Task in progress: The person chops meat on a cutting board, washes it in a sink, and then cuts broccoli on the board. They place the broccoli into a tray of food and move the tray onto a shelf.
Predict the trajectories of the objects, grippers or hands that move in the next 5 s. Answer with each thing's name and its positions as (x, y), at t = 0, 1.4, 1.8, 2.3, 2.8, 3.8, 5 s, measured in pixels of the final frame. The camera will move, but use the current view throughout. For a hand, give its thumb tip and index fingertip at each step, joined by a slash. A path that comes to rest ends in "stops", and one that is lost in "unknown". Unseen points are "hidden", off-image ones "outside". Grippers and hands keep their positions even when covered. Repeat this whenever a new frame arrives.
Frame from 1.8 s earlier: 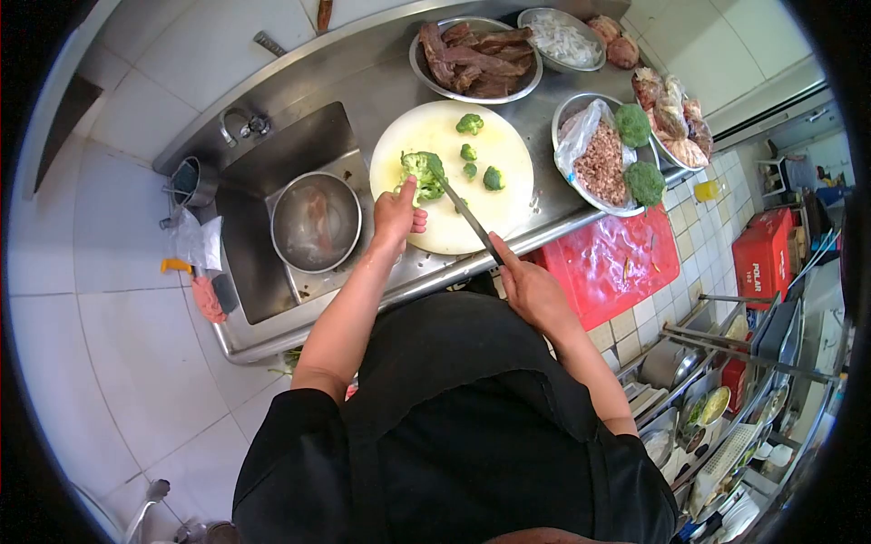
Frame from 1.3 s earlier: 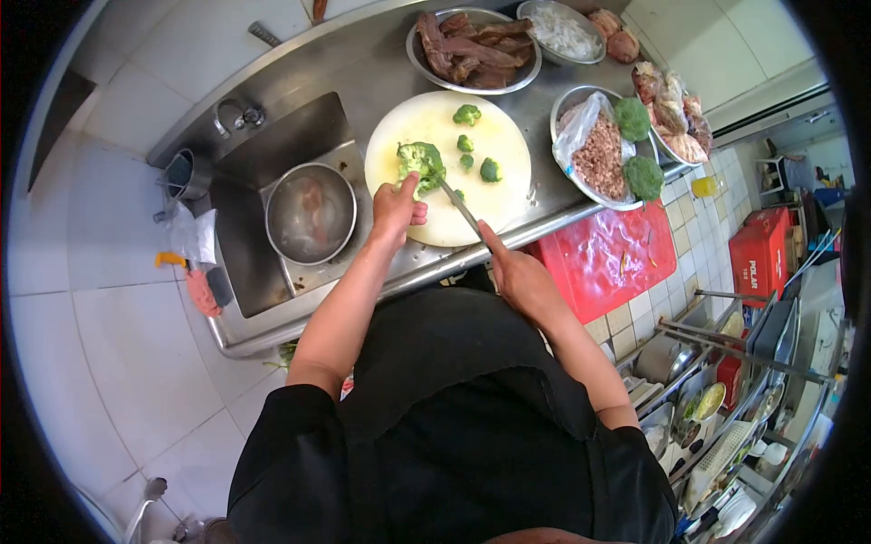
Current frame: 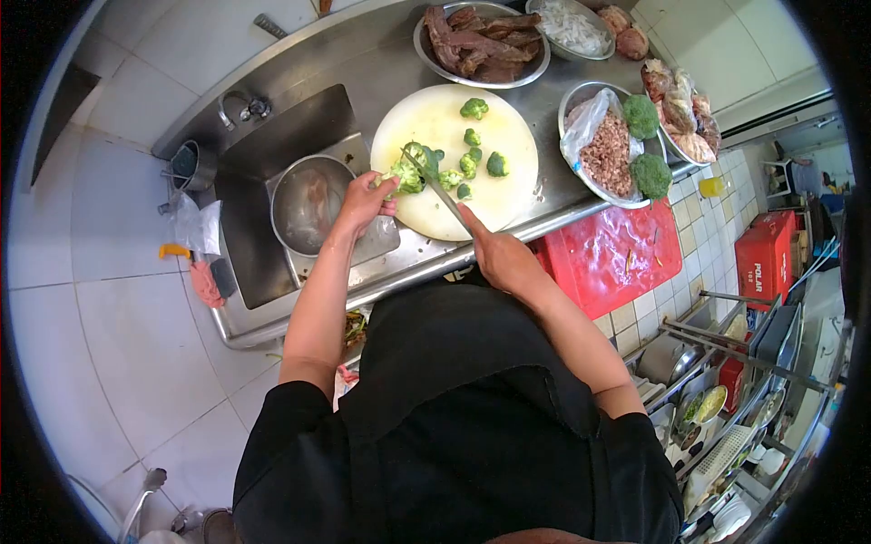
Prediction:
kitchen knife with orange handle: (448, 203) (484, 170) (538, 200) (549, 201) (540, 215) (496, 211) (480, 206)
broccoli head with stalk: (408, 171) (363, 194) (288, 363) (299, 344) hidden hidden hidden
large broccoli floret: hidden (448, 159) (448, 159) (448, 159) (448, 161) (427, 170) (434, 182)
left hand: (397, 175)/(395, 178) (348, 213)/(342, 188) (277, 372)/(274, 357) (290, 353)/(260, 348) (441, 175)/(441, 137) (419, 179)/(414, 159) (429, 187)/(420, 174)
right hand: (479, 239)/(469, 198) (498, 202)/(499, 163) (548, 231)/(550, 201) (552, 209)/(550, 175) (555, 248)/(560, 216) (524, 252)/(520, 219) (508, 244)/(502, 208)

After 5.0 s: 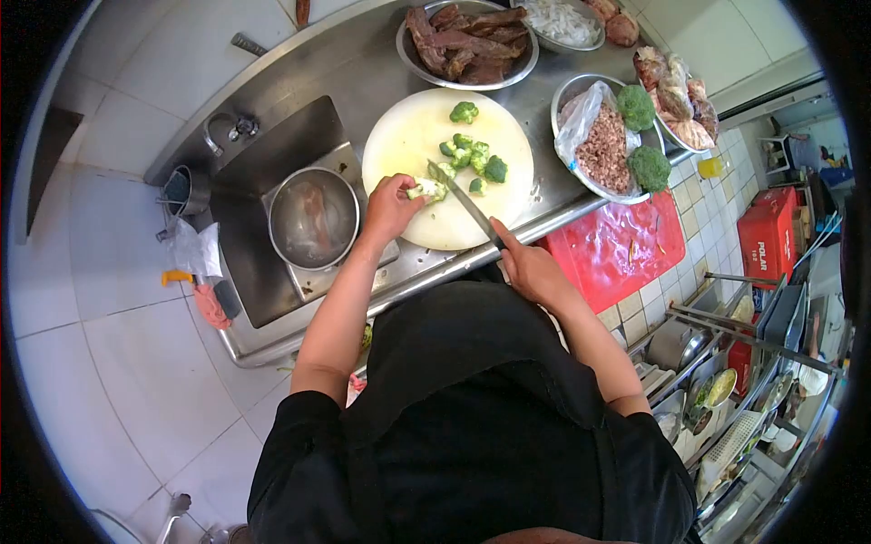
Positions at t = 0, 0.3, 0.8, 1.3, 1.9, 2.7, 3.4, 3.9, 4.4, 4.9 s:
kitchen knife with orange handle: (476, 215) (473, 224) (476, 233) (461, 218) (453, 219) (554, 226) (566, 209) (558, 221) (565, 235) (561, 232)
small steel bowl: hidden hidden hidden hidden hidden hidden (76, 124) (481, 47) stops
handful of broccoli florets: (474, 151) (474, 151) (474, 151) (474, 151) (474, 151) (474, 151) (474, 151) (474, 151) (485, 157) (487, 165)
right hand: (506, 252)/(499, 216) (509, 264)/(500, 226) (509, 266)/(499, 231) (499, 258)/(488, 219) (493, 256)/(478, 221) (562, 260)/(569, 225) (576, 254)/(585, 224) (564, 267)/(574, 239) (569, 276)/(579, 249) (566, 275)/(575, 251)

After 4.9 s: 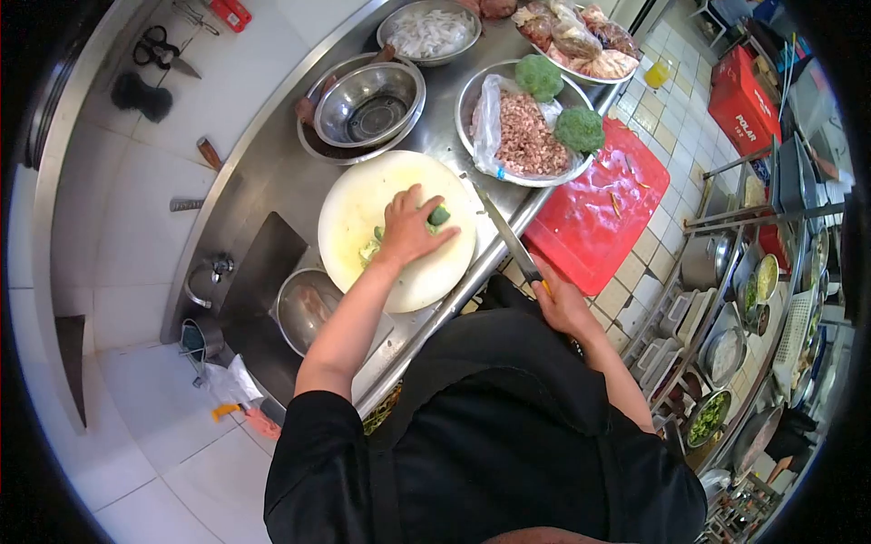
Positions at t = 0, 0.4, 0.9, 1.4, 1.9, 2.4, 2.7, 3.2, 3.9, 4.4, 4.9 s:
kitchen knife with orange handle: (514, 245) (514, 245) (551, 257) (570, 279) (564, 280) (534, 253) (541, 262) (553, 262) (545, 264) (542, 263) (510, 267)
handful of broccoli florets: (425, 214) (421, 215) (431, 234) (369, 109) (377, 105) (377, 105) (377, 105) (377, 105) hidden hidden hidden
handful of cut broccoli florets: (372, 248) (372, 248) (372, 248) (372, 248) (372, 248) (378, 252) (380, 255) (357, 115) (374, 114) hidden hidden
small broccoli bits: hidden hidden hidden hidden hidden hidden hidden (374, 277) (374, 277) (374, 277) (352, 234)
left hand: (453, 229)/(439, 195) (439, 223)/(432, 200) (444, 243)/(443, 220) (387, 116)/(370, 96) (407, 225)/(390, 196) (399, 251)/(388, 228) (400, 253)/(386, 231) (340, 82)/(340, 82) (435, 240)/(421, 227) (351, 172)/(331, 156) (364, 233)/(352, 217)
right hand: (536, 283)/(537, 254) (537, 281)/(538, 252) (566, 299)/(571, 269) (577, 318)/(585, 290) (572, 317)/(580, 290) (554, 292)/(556, 264) (559, 302)/(563, 274) (569, 309)/(574, 282) (564, 305)/(568, 280) (559, 303)/(559, 279) (535, 299)/(533, 272)

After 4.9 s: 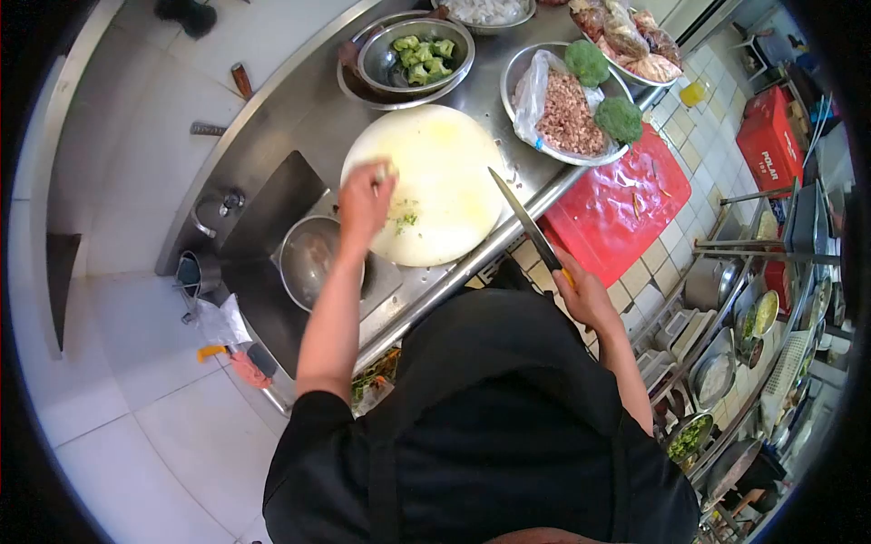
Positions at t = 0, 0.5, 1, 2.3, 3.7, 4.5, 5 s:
kitchen knife with orange handle: (536, 235) (424, 257) (445, 190) hidden hidden hidden hidden
single green broccoli floret: hidden hidden hidden hidden (812, 383) (819, 379) (817, 365)
left hand: (395, 175)/(385, 158) (331, 114)/(315, 97) (341, 139)/(343, 131) (694, 268)/(693, 263) (679, 189)/(678, 185) (719, 184)/(713, 178) (713, 181)/(705, 175)
right hand: (556, 272)/(557, 245) (475, 273)/(459, 250) (471, 229)/(462, 211) (730, 417)/(734, 411) (804, 386)/(807, 386) (811, 387)/(816, 388) (811, 365)/(810, 371)

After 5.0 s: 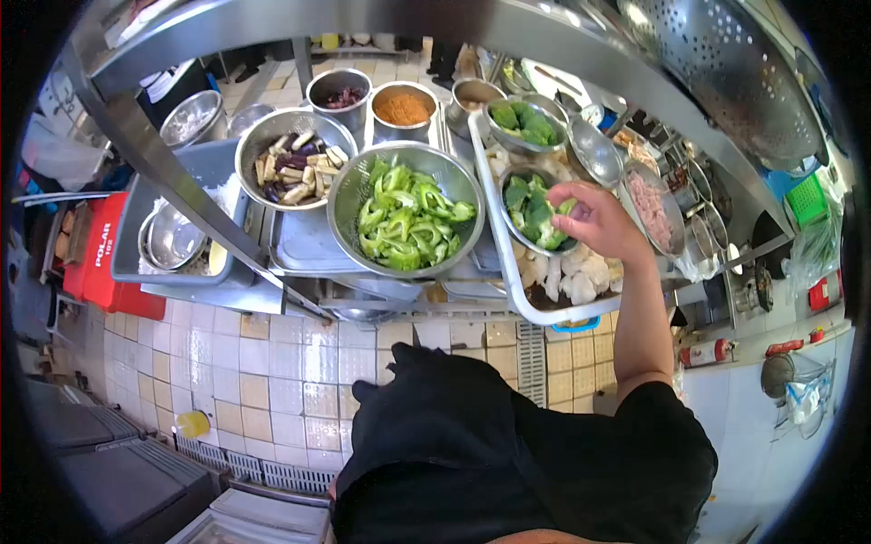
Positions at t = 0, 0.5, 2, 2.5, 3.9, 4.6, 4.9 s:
left hand: (341, 456)/(340, 460) (341, 442)/(340, 448) (344, 450)/(339, 451) (315, 443)/(317, 445) (318, 418)/(319, 420) (322, 424)/(324, 426) (324, 430)/(326, 433)
right hand: (558, 221)/(553, 196) (568, 223)/(570, 187) (622, 217)/(622, 198) unknown

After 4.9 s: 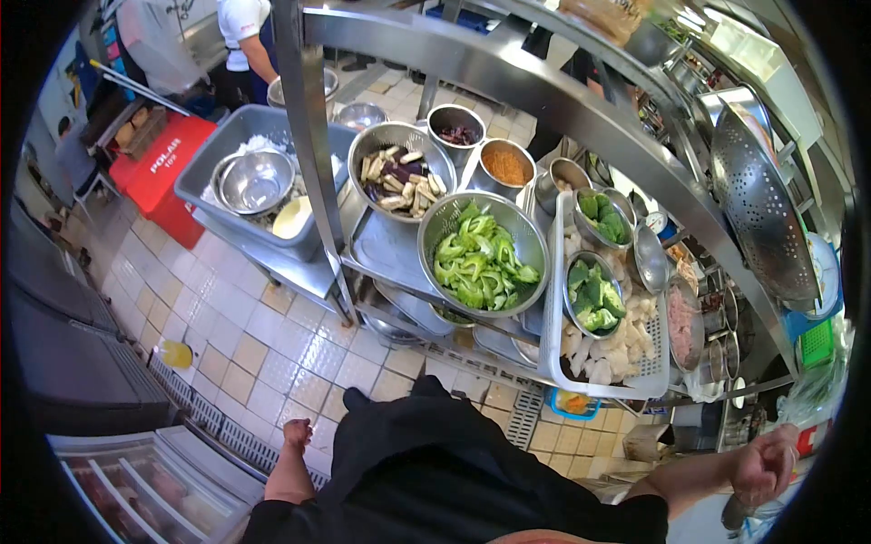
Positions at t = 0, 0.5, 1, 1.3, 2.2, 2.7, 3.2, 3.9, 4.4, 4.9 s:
left hand: (310, 417)/(310, 420) (316, 445)/(316, 447) (316, 447)/(316, 451) (316, 449)/(309, 447) (333, 370)/(326, 367) (383, 357)/(380, 357) (373, 358)/(369, 357) (347, 374)/(344, 373) (363, 378)/(360, 374) (466, 387)/(465, 381)
right hand: (769, 486)/(782, 449) (690, 364)/(685, 365) (660, 344)/(654, 349) (663, 355)/(658, 358) (591, 501)/(585, 505) (399, 537)/(394, 536) (414, 537)/(409, 536) (429, 531)/(424, 531) (438, 530)/(434, 528) (451, 533)/(448, 534)

